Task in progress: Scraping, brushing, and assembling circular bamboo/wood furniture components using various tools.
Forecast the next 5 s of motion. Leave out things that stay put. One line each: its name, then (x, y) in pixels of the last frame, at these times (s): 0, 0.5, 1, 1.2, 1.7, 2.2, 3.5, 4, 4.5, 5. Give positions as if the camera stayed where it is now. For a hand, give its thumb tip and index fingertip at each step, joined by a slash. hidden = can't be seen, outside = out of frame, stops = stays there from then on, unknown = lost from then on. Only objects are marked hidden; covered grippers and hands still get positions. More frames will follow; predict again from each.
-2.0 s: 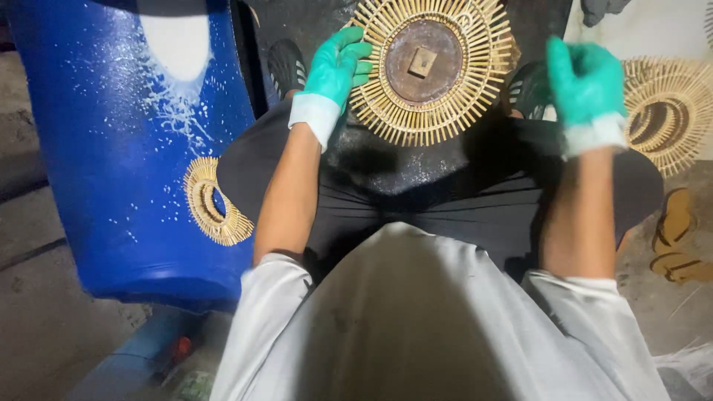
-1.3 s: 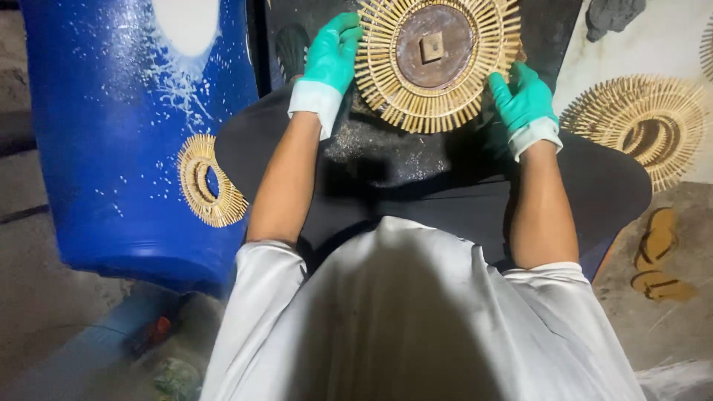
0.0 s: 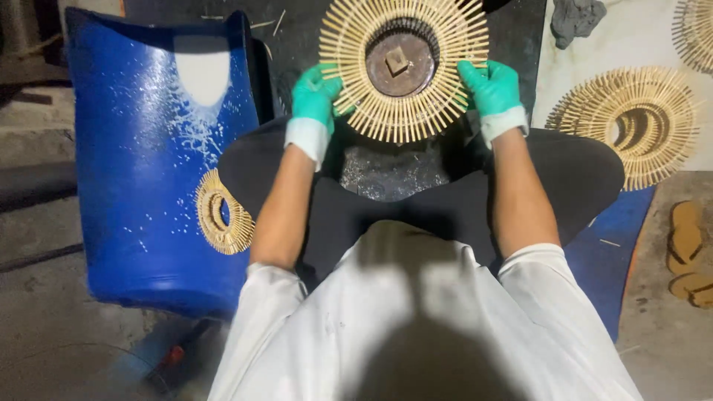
spoked bamboo ring: (403, 56) (401, 65) (398, 68) (398, 70) (404, 74) (408, 57) (402, 63) (402, 71) (409, 72) (408, 77)
round brown disc with square knob: (399, 63) (399, 63) (407, 66) (403, 72) (408, 77) (441, 60) (403, 58) (405, 66) (412, 68) (411, 74)
long dark metal blade: (468, 68) (468, 68) (468, 68) (468, 68) (468, 68) (491, 65) (472, 67) (524, 108) (480, 153) (479, 156)
left hand: (341, 81)/(333, 62) (348, 88)/(326, 54) (399, 107)/(423, 37) (402, 114)/(412, 50) (401, 91)/(397, 66) (349, 39)/(380, 31) (413, 99)/(395, 45) (412, 95)/(406, 43) (419, 95)/(405, 38) (413, 106)/(412, 48)
right hand: (462, 65)/(461, 65) (453, 68)/(453, 70) (445, 80)/(456, 88) (475, 72)/(479, 93) (504, 69)/(505, 76) (520, 49)/(491, 51) (470, 75)/(483, 70) (515, 81)/(544, 40) (491, 140)/(486, 125) (489, 142)/(485, 129)

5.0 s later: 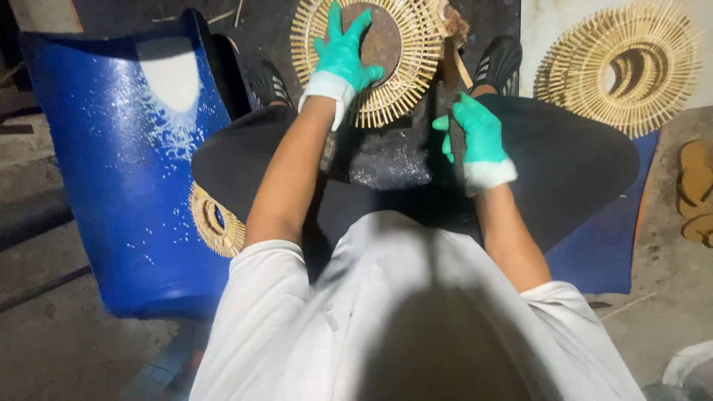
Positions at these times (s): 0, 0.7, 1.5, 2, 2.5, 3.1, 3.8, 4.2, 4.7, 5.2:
round brown disc with square knob: (369, 45) (360, 46) (360, 50) (360, 45) (357, 46) (353, 48) (358, 45) stops
long dark metal blade: (456, 123) (453, 131) (448, 136) (449, 138) (448, 132) (505, 102) (500, 104) (501, 100) (492, 108) (494, 101)
left hand: (378, 79)/(367, 13) (382, 76)/(376, 20) (383, 84)/(376, 27) (383, 85)/(370, 21) (384, 76)/(357, 16) (364, 95)/(373, 38) (367, 85)/(366, 19) (373, 78)/(366, 22) (375, 85)/(373, 23) (371, 87)/(373, 29)
right hand: (460, 108)/(456, 93) (452, 110)/(439, 102) (449, 112)/(440, 107) (451, 110)/(444, 99) (446, 109)/(435, 104) (505, 74)/(510, 48) (441, 82)/(450, 75) stops

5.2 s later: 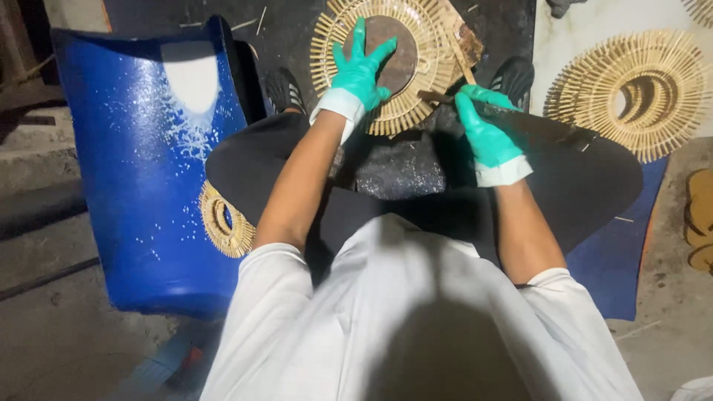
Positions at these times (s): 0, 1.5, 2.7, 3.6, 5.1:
spoked bamboo ring: (384, 58) (385, 64) (387, 46) (363, 47) (374, 38)
round brown disc with square knob: (382, 55) (379, 65) (384, 46) (367, 48) (375, 37)
long dark metal blade: (508, 119) (470, 118) (536, 82) (458, 131) (458, 118)
left hand: (387, 99)/(393, 43) (297, 64)/(318, 76) (384, 49)/(391, 38) (388, 81)/(390, 9) (394, 77)/outside
right hand: (460, 101)/(466, 91) (480, 64)/(472, 69) (562, 52)/(536, 44) (463, 112)/(460, 96) (464, 100)/(460, 84)

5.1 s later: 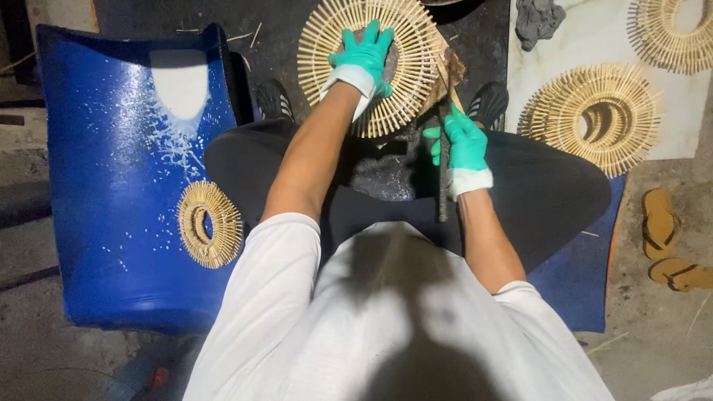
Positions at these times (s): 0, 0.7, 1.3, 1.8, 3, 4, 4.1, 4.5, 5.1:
left hand: (386, 98)/(390, 28) (393, 87)/(398, 39) (394, 97)/(400, 40) (399, 86)/(401, 41) (398, 88)/(394, 28) (396, 94)/(398, 32) (394, 96)/(397, 33) (398, 91)/(400, 40) (394, 95)/(356, 39)

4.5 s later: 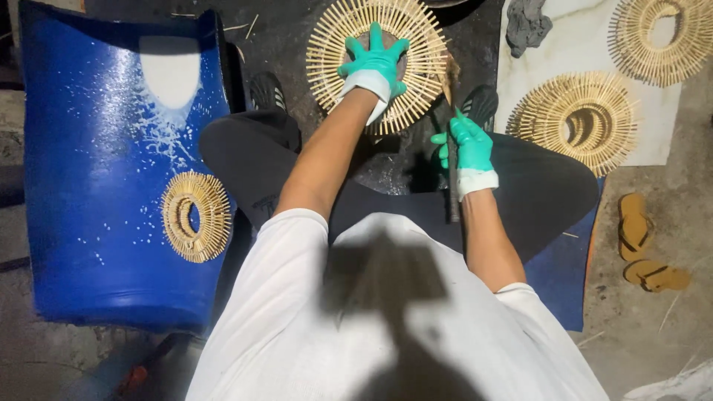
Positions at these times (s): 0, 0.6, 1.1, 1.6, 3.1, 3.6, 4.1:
left hand: (403, 96)/(407, 45) (398, 98)/(363, 41) (390, 98)/(361, 51) (393, 97)/(365, 55) (385, 83)/(365, 55) (392, 97)/(367, 48) (393, 94)/(368, 48)

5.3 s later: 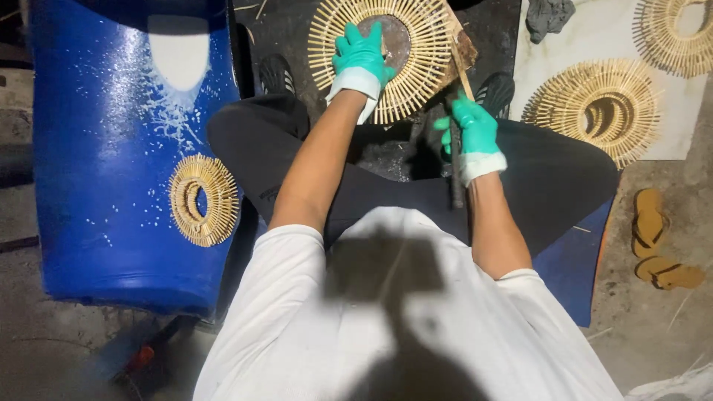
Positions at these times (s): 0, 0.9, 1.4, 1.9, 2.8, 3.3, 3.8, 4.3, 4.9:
left hand: (392, 76)/(378, 23) (392, 79)/(369, 23) (387, 82)/(379, 24) (390, 79)/(381, 25) (388, 81)/(366, 24) (383, 82)/(372, 25) (391, 78)/(362, 25) (393, 73)/(356, 27) (386, 76)/(363, 25)

